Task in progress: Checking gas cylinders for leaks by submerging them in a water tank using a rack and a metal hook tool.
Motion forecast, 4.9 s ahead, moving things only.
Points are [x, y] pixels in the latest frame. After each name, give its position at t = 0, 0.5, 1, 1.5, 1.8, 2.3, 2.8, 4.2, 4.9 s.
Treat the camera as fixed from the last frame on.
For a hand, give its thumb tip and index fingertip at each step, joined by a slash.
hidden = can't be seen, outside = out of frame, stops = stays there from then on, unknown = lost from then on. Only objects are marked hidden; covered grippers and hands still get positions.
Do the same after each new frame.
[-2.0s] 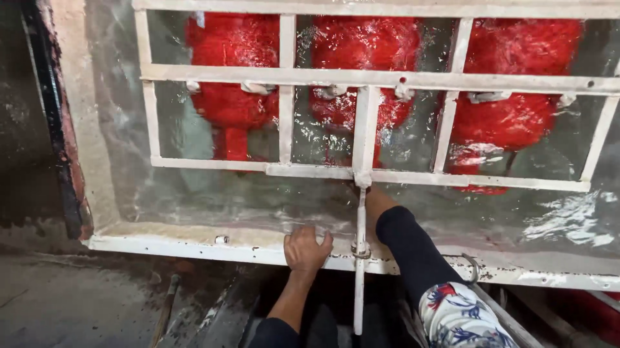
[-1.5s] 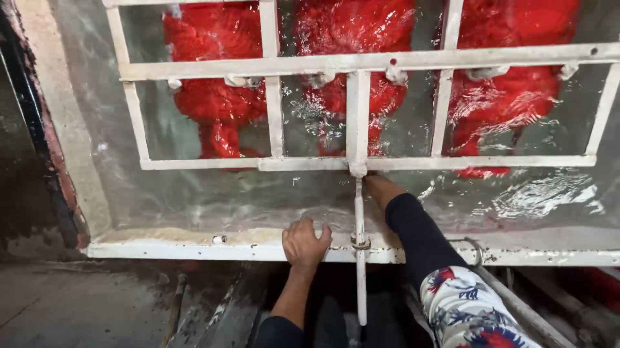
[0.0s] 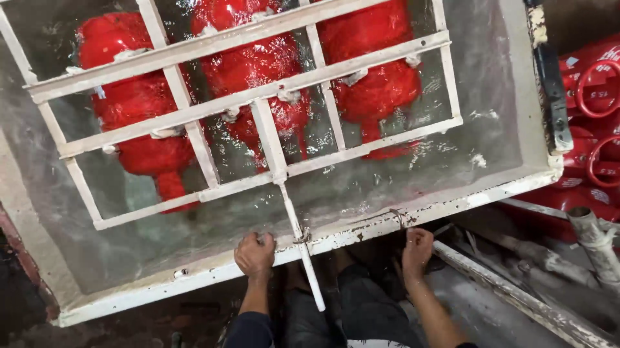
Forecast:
metal hook rod: [402, 222] [430, 221] [568, 164] [467, 204] [458, 217] [445, 135] [314, 165] [394, 177] [341, 170]
red gas cylinder: [368, 56] [368, 56] [368, 56] [368, 56] [362, 60] [367, 59] [369, 58] [361, 35] [361, 35]
right hand: [409, 228]/[412, 230] [419, 226]/[413, 230] outside [519, 235]/[486, 223] [524, 253]/[488, 236] [490, 125]/[465, 130] [307, 153]/[315, 160] [414, 171]/[408, 177] unknown

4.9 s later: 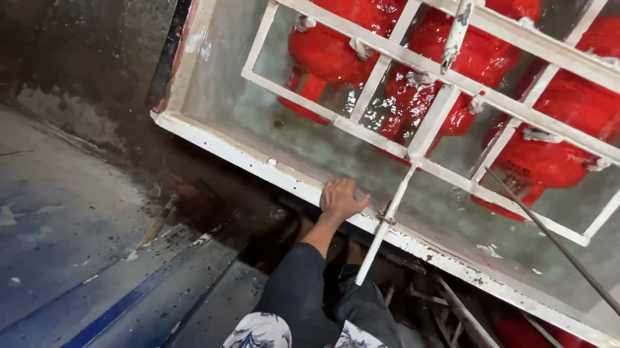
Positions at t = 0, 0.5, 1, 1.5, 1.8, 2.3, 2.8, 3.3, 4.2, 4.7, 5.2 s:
metal hook rod: [492, 208] [474, 178] [420, 129] [430, 126] [431, 128] [340, 92] [425, 116] [402, 112] [269, 41] [216, 36] [394, 94]
red gas cylinder: [344, 34] [344, 34] [334, 21] [331, 23] [337, 32] [330, 25] [339, 20] [344, 25] outside [338, 2] [337, 12]
left hand: [367, 196]/[353, 185] [239, 147]/[216, 160] [223, 136]/[236, 151] [220, 129]/[238, 151] [222, 133]/[238, 151] [223, 132]/[240, 149] [225, 127]/[243, 146] [222, 124]/[240, 147] [223, 126]/[239, 143] [228, 132]/[247, 148] [226, 128]/[242, 147]

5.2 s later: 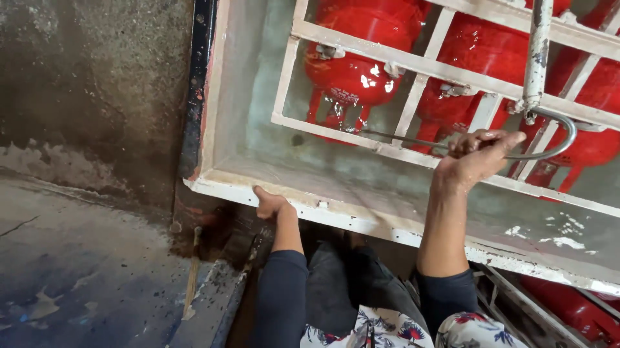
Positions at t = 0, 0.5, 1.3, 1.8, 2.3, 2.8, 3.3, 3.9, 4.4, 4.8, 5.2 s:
metal hook rod: [455, 148] [430, 134] [275, 109] [245, 117] [250, 127] [505, 182] [457, 149] [313, 108] [258, 115] [357, 175] [454, 221]
red gas cylinder: [360, 48] [366, 46] [371, 40] [371, 42] [377, 46] [377, 46] [368, 50] [369, 48] [369, 52] [376, 43] [359, 26]
right hand: [524, 138]/[488, 141] [482, 132]/[453, 131] [257, 95]/[263, 102] [201, 109]/[215, 112] [242, 123]/[243, 121] outside/[564, 204] [527, 156]/[490, 151] [300, 120]/[287, 111] [221, 104]/[238, 113] [361, 192]/[350, 188] [521, 255]/[470, 236]

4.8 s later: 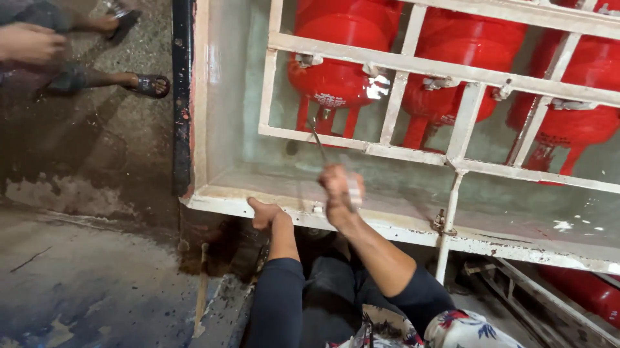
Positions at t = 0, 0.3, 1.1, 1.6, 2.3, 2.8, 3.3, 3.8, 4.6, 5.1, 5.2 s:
metal hook rod: [327, 169] [426, 202] hidden hidden [593, 331] outside outside outside [518, 173] outside [602, 189]
red gas cylinder: [344, 46] [328, 26] stops
red gas cylinder: [572, 89] [572, 89] [572, 89] [572, 89] [572, 89] [572, 89] [572, 89] outside outside outside [619, 112]
left hand: [249, 198]/[265, 209] [245, 197]/[262, 207] [241, 192]/[255, 204] [288, 206]/[287, 213] [346, 207]/[342, 210] [349, 206]/[353, 219] [357, 211]/[365, 217] [355, 212]/[364, 220] stops
right hand: [331, 184]/[325, 183] [493, 226]/[444, 215] unknown

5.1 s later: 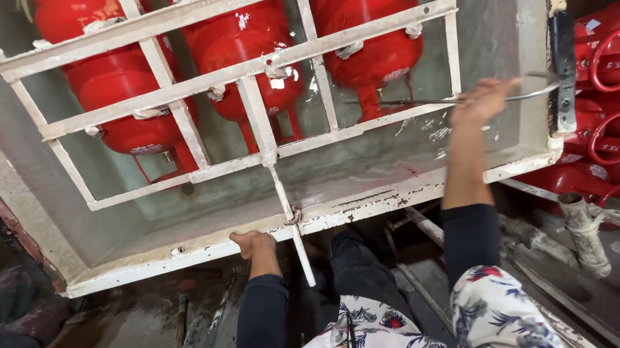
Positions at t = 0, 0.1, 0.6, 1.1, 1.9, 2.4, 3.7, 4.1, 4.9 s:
metal hook rod: [465, 101] [435, 103] [321, 135] [320, 142] [445, 173] hidden [389, 198] stops
right hand: [518, 81]/[485, 85] [471, 83]/[444, 89] [306, 125]/[309, 130] [291, 139]/[308, 147] [529, 194]/[499, 187] unknown

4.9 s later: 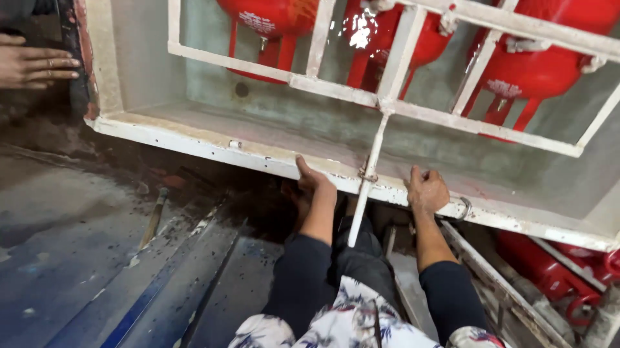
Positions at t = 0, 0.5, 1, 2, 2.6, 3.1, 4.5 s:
left hand: [293, 166]/[304, 175] [165, 130]/[174, 144] [169, 128]/[193, 141] [165, 125]/[188, 142] [158, 116]/[166, 132] [191, 114]/[208, 132] [353, 222]/[346, 215]
right hand: [414, 170]/[423, 181] [425, 168]/[435, 181] [434, 168]/[443, 182] [425, 175]/[433, 188] [414, 181]/[427, 193] [412, 183]/[424, 194] [399, 180]/[415, 196]

